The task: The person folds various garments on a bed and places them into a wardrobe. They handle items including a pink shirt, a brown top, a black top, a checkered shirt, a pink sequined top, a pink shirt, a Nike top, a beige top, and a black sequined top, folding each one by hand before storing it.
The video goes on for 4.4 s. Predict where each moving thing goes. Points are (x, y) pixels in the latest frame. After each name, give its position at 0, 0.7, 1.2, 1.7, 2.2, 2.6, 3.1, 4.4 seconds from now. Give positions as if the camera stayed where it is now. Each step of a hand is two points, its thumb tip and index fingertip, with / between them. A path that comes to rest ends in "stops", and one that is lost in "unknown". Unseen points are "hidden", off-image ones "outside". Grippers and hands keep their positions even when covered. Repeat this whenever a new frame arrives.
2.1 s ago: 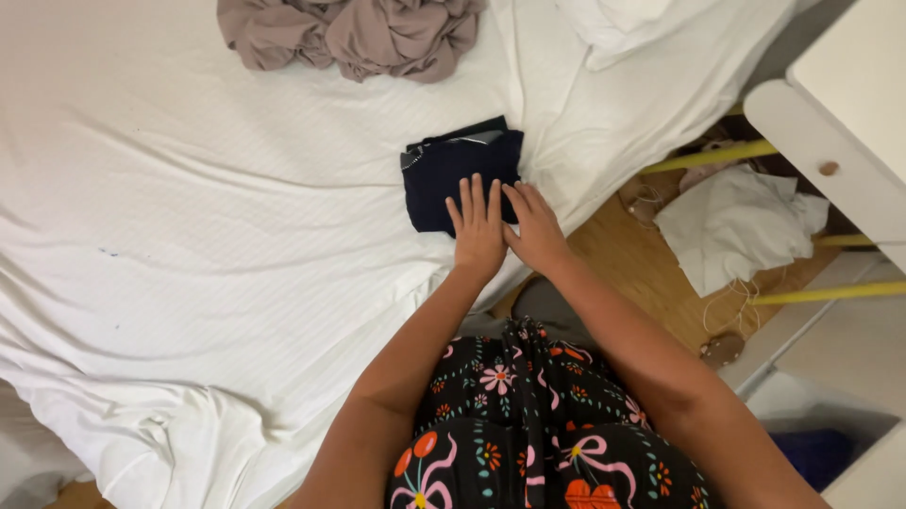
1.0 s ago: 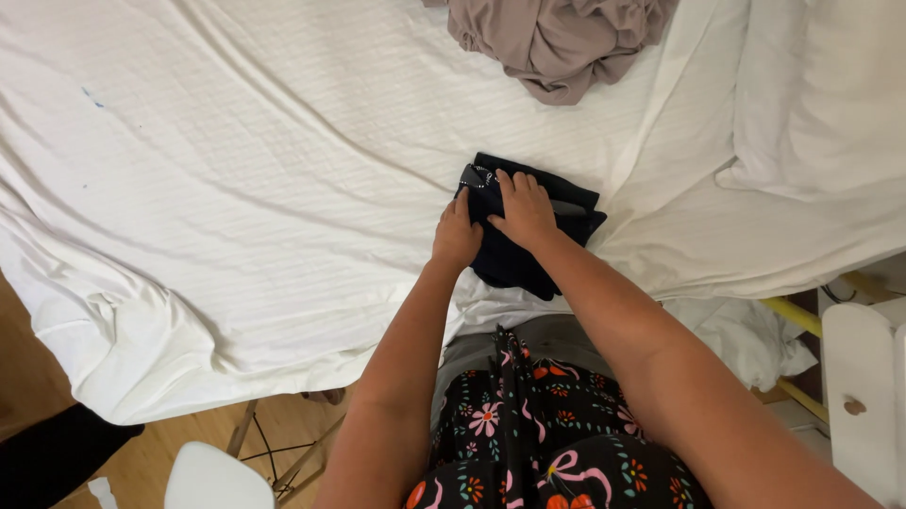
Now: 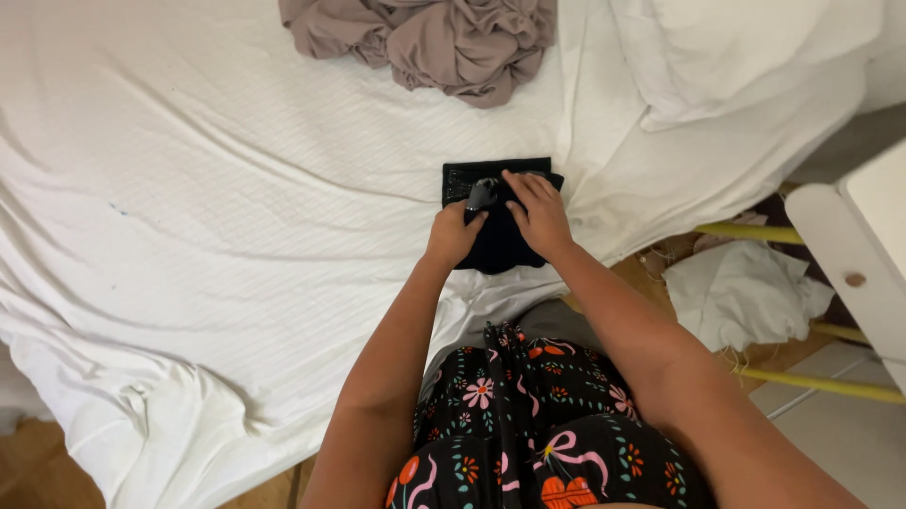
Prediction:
navy top with grey trim: (500, 226) (746, 293) outside outside outside outside outside outside
left hand: (483, 215)/(473, 200) (757, 242)/(744, 248) outside outside outside outside outside outside
right hand: (510, 205)/(503, 174) (734, 268)/(655, 244) outside outside outside outside outside outside

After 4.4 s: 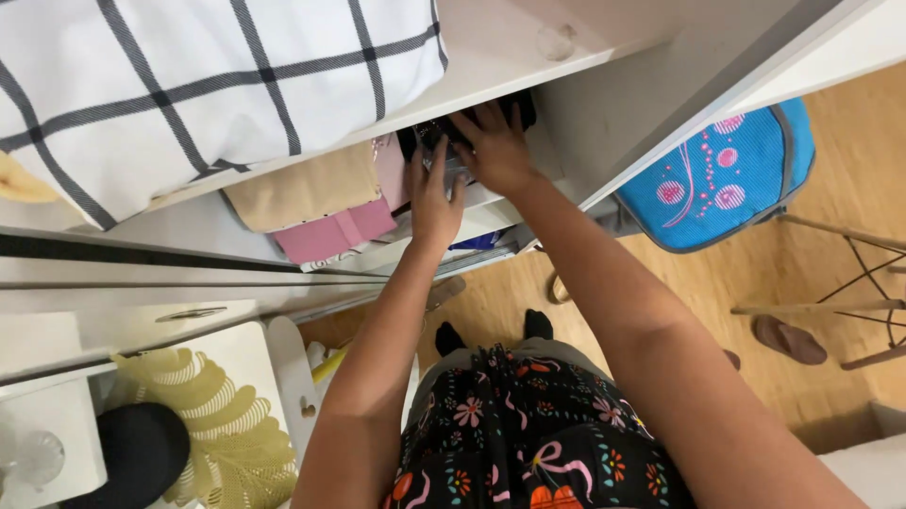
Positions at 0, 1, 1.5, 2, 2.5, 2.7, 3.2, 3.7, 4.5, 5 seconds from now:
navy top with grey trim: (467, 124) (542, 133) stops
left hand: (461, 177)/(440, 135) (643, 330)/(660, 291) (762, 424)/(790, 387) outside outside outside outside outside outside outside
right hand: (460, 149)/(452, 111) (647, 332)/(666, 296) (760, 428)/(835, 404) outside outside outside outside outside outside outside

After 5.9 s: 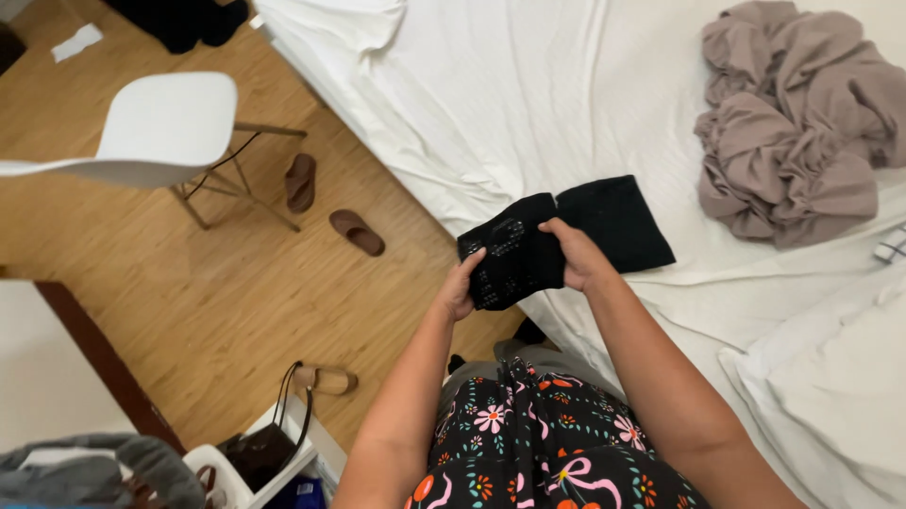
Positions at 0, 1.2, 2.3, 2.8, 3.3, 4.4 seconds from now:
black sequined top: (512, 252) (302, 380) outside outside outside outside
left hand: (482, 250)/(496, 253) (277, 424)/(289, 410) outside outside outside outside
right hand: (542, 226)/(531, 233) (277, 363)/(276, 366) outside outside outside outside

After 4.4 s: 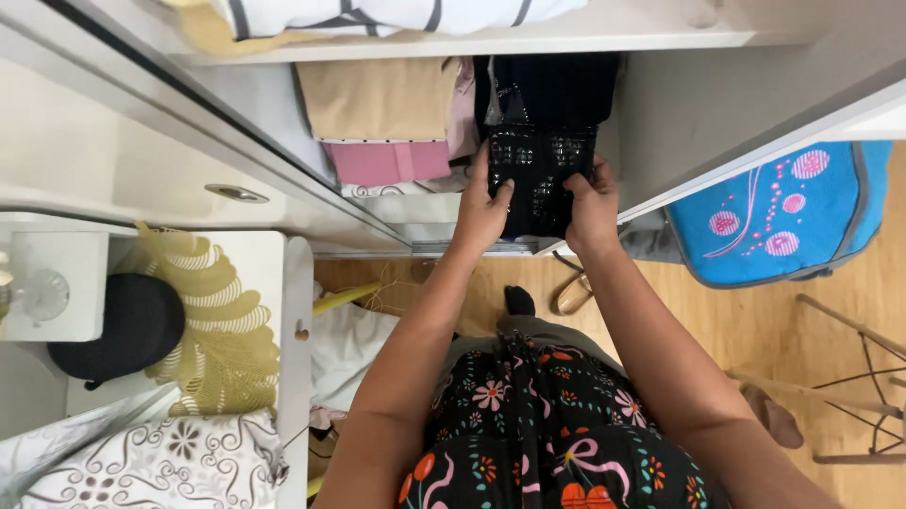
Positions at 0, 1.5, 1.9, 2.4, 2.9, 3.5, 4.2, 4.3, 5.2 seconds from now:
black sequined top: (539, 177) (537, 60) (538, 72) (562, 112) stops
left hand: (511, 184)/(488, 140) (510, 102)/(514, 62) (522, 134)/(518, 78) (541, 198)/(555, 141) (569, 288)/(588, 251) (660, 356)/(685, 325) (550, 318)/(553, 278) (532, 315)/(531, 275) (319, 501)/(281, 487)
right hand: (568, 180)/(576, 157) (559, 92)/(601, 50) (544, 125)/(561, 67) (550, 197)/(572, 146) (575, 293)/(598, 254) (661, 363)/(705, 336) (552, 325)/(569, 284) (535, 321)/(547, 280) (328, 499)/(293, 481)

